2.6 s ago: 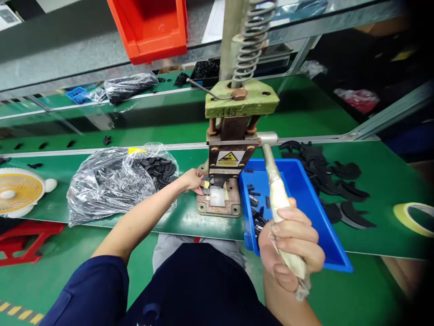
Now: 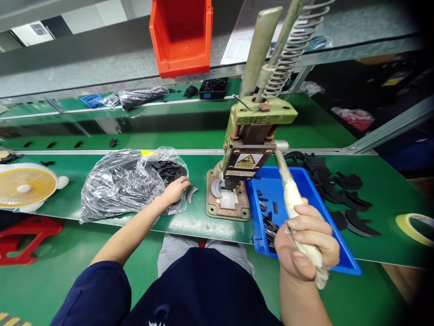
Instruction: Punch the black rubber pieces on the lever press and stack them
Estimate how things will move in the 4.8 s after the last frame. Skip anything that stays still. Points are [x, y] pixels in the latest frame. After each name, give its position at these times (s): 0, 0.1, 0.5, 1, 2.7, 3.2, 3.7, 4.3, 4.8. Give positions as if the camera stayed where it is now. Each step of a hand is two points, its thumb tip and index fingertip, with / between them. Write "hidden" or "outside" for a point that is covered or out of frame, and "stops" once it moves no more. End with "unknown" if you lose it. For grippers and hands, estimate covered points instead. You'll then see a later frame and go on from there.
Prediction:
tape-wrapped press lever: [294, 199] [293, 198] [293, 199] [296, 200] [347, 206] [343, 160] stops
curved black rubber piece: [191, 194] [191, 194] [194, 193] [220, 191] hidden [206, 194] [210, 223] [215, 237] [204, 206]
left hand: [185, 187]/[191, 187] [184, 187]/[189, 185] [191, 196]/[192, 193] [224, 188]/[217, 182] unknown
right hand: [293, 247]/[295, 242] [293, 247]/[295, 242] [293, 246]/[296, 241] [294, 248]/[294, 240] [319, 222]/[362, 206] [241, 203]/[244, 190] [215, 223]/[213, 224] [214, 234]/[210, 234] [215, 216]/[209, 218]

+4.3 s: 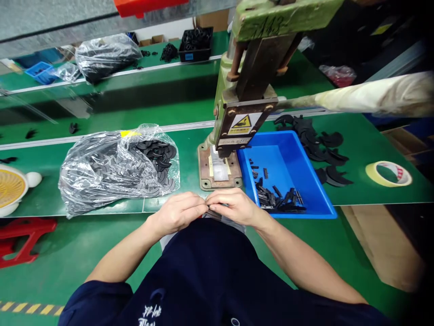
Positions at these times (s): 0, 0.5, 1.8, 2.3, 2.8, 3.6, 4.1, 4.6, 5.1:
curved black rubber piece: [211, 211] [197, 182] [113, 126] [113, 127] [113, 127] [113, 127] hidden hidden hidden
small black clip strip: hidden hidden hidden hidden hidden [266, 179] [227, 204] [221, 204] [218, 201]
left hand: [201, 213]/[212, 212] [197, 187]/[193, 183] [116, 126]/[117, 126] [120, 118]/[117, 112] [170, 156]/[169, 148] [203, 183]/[202, 180] [222, 202]/[229, 202] [210, 205]/[216, 203] [209, 202]/[210, 202]
right hand: [210, 208]/[205, 209] [209, 190]/[203, 193] unknown

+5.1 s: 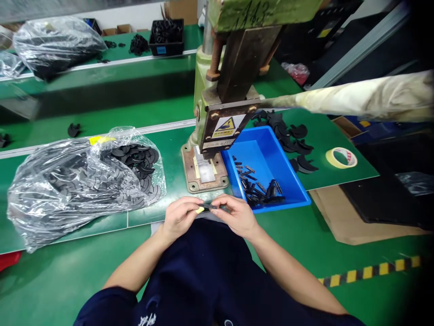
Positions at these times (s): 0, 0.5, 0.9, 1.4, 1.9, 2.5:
tape-wrapped press lever: [356, 100] [356, 100] [356, 100] [356, 100] [317, 131] [278, 161]
small black clip strip: [209, 207] [208, 194] [198, 162] [203, 162] [204, 162] hidden
left hand: [200, 209]/[201, 210] [198, 194]/[202, 194] [194, 164]/[197, 165] [193, 168]/[203, 163] [193, 169]/[203, 164] [144, 175]/[150, 170]
right hand: [212, 210]/[212, 207] [218, 203]/[215, 198] [240, 199]/[234, 200] [260, 189]/[257, 181] unknown

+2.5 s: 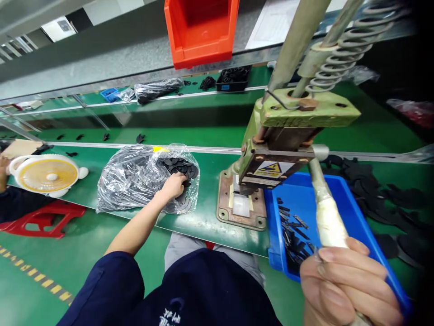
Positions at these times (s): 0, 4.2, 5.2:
left hand: [182, 185]/[188, 182] [218, 184]/[215, 181] [183, 159]/[183, 159]
right hand: [327, 280]/[329, 295] [318, 275]/[328, 293] [323, 272]/[324, 292]

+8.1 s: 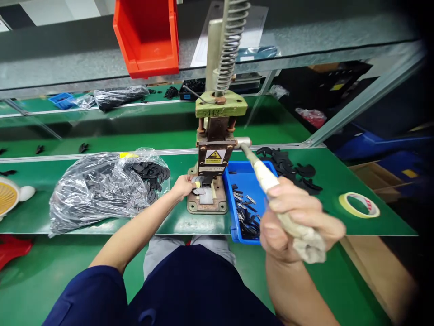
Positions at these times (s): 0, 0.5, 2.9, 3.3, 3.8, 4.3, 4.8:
tape-wrapped press lever: [273, 187] [326, 154] stops
curved black rubber piece: [199, 189] [180, 193] [113, 141] stops
small black clip strip: hidden hidden hidden [241, 204] [213, 218] [212, 220] [209, 221]
left hand: [204, 186]/[198, 181] [187, 196]/[189, 185] [127, 138]/[124, 136] [147, 149]/[143, 146] [209, 222]/[218, 218] [204, 220]/[210, 217] [202, 223]/[209, 219]
right hand: [267, 220]/[288, 214] [217, 195]/[218, 188] [239, 209]/[236, 207] [245, 205]/[245, 205] [215, 215]/[212, 226] [212, 224]/[211, 220] [209, 222]/[210, 219]

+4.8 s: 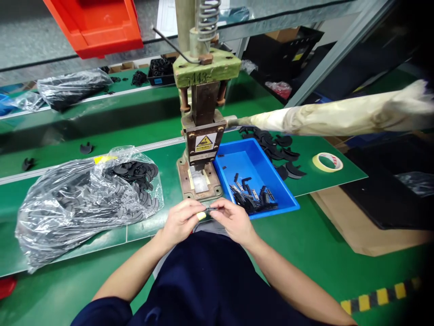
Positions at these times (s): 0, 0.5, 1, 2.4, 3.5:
tape-wrapped press lever: [336, 117] [336, 117] [336, 117] hidden [248, 167]
small black clip strip: [210, 211] [211, 219] [195, 184] [197, 174] hidden
left hand: [203, 215]/[210, 210] [203, 219]/[212, 213] [190, 186]/[193, 186] [187, 180]/[196, 176] [155, 176]/[153, 170]
right hand: [210, 212]/[210, 208] [212, 215]/[210, 214] [219, 199]/[218, 205] unknown

